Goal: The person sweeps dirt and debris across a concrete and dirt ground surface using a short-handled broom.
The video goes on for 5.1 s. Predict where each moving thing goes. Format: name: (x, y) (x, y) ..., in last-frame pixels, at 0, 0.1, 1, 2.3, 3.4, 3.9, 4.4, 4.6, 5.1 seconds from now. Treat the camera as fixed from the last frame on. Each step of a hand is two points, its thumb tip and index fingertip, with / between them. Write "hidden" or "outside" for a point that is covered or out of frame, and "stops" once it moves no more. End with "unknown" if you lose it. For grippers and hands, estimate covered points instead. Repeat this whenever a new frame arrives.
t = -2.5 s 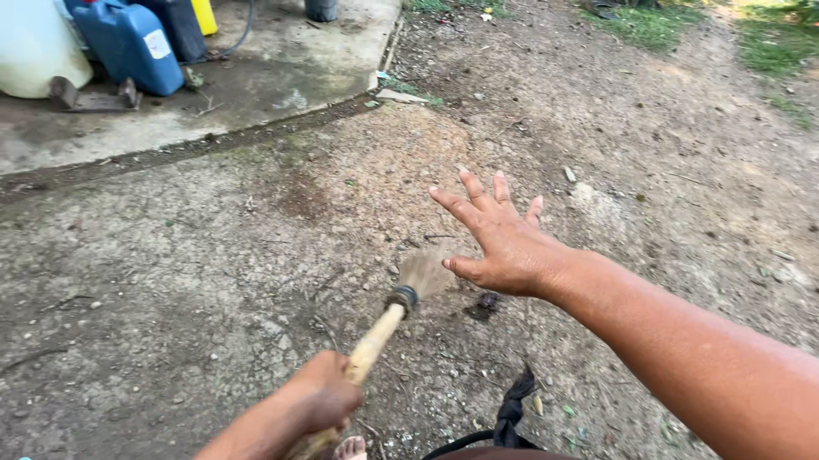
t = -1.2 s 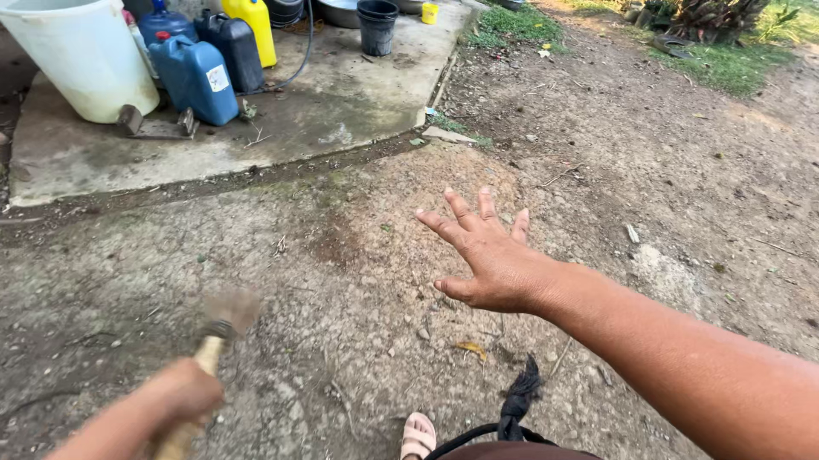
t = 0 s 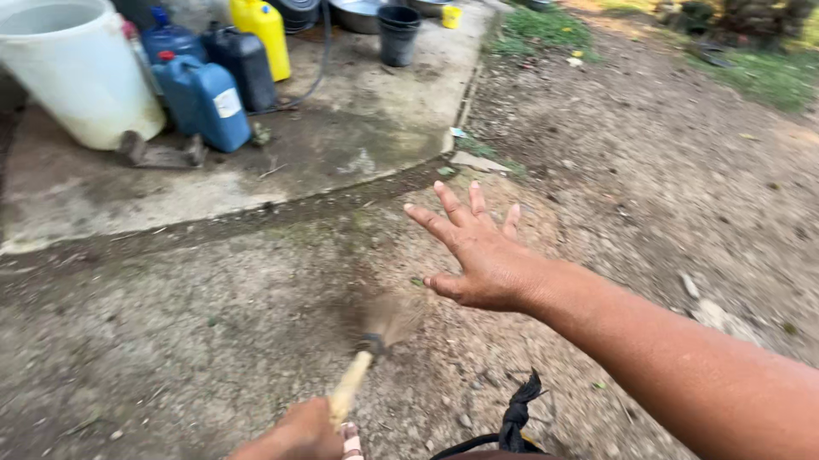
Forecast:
short wooden-handled broom: (354, 373) (343, 360) (240, 254) (61, 201) (209, 128) (195, 86) (295, 84) (265, 72) (295, 112)
left hand: (337, 440)/(317, 419) (315, 426)/(300, 414) (230, 292)/(230, 298) (37, 225)/(32, 230) (176, 145)/(180, 150) (195, 98)/(192, 106) (276, 94)/(282, 98) (244, 83)/(247, 87) (265, 122)/(266, 130)
right hand: (430, 289)/(411, 211) (388, 266)/(367, 190) (228, 166)/(190, 105) (101, 44)/outside (227, 20)/outside (290, 17)/outside (300, 7)/outside (310, 10)/outside (333, 14)/outside

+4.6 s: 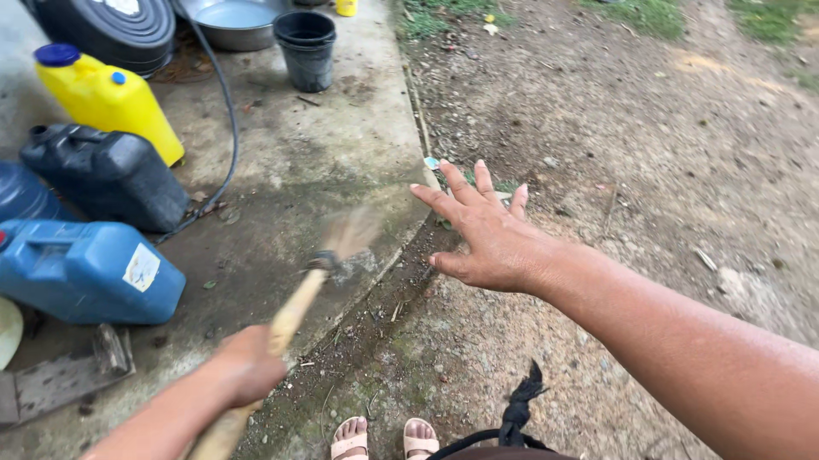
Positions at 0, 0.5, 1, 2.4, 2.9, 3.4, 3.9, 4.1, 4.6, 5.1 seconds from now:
short wooden-handled broom: (292, 316) (371, 356) (312, 433) (440, 187) (563, 168) (541, 186) (659, 241) (688, 351) (607, 383) (693, 281)
left hand: (277, 366)/(274, 357) (352, 420)/(346, 416) (336, 411)/(321, 409) (427, 216)/(421, 216) (546, 188)/(542, 190) (517, 196)/(509, 197) (622, 244)/(620, 243) (632, 324)/(628, 323) (581, 340)/(573, 337) (643, 255)/(643, 256)
right hand: (434, 266)/(411, 185) (484, 262)/(458, 186) (626, 283)/(597, 213) (645, 111)/(636, 63) (642, 102)/(632, 57) (728, 141)/(751, 96) outside outside outside outside

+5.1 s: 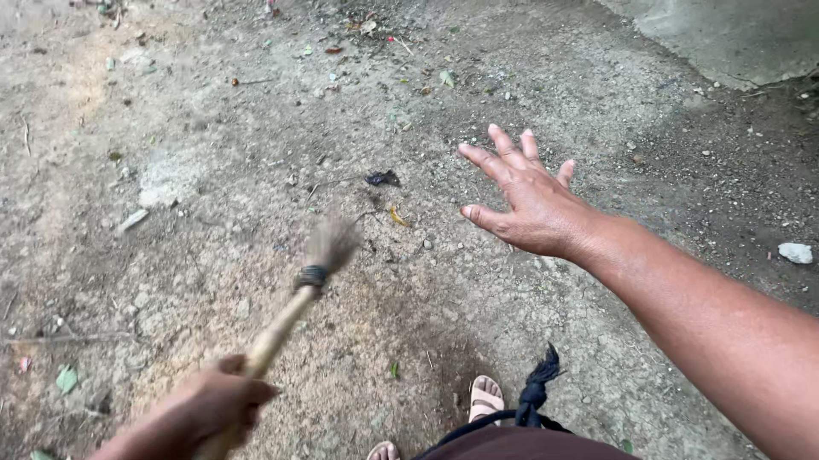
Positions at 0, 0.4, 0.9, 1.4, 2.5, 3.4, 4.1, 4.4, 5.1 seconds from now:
short wooden-handled broom: (280, 326) (535, 290) (338, 258) (522, 201) (556, 124) (558, 90) (473, 92) (540, 74) (409, 66)
left hand: (272, 397)/(259, 385) (522, 324)/(513, 317) (343, 294)/(337, 302) (511, 228)/(505, 233) (543, 142)/(536, 148) (560, 105)/(554, 113) (481, 110)/(473, 118) (540, 88)/(533, 97) (419, 85)/(411, 95)
right hand: (465, 215)/(463, 148) (555, 157)/(550, 106) (569, 124)/(560, 79) (545, 81)/(538, 42) (569, 6)/outside outside outside outside outside

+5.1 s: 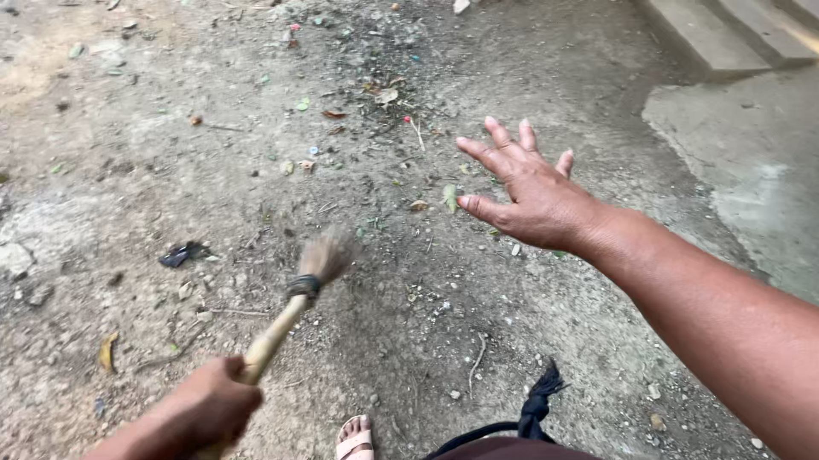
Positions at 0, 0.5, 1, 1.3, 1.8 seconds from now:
short wooden-handled broom: (278, 330) (396, 341) (397, 278) (561, 292) (361, 248)
left hand: (260, 401)/(255, 393) (379, 373)/(373, 373) (391, 326)/(383, 318) (552, 310)/(544, 314) (369, 276)/(360, 284)
right hand: (460, 207)/(459, 146) (487, 205)/(484, 148) (553, 213)/(548, 165) (593, 220)/(581, 176) (615, 210)/(603, 169)

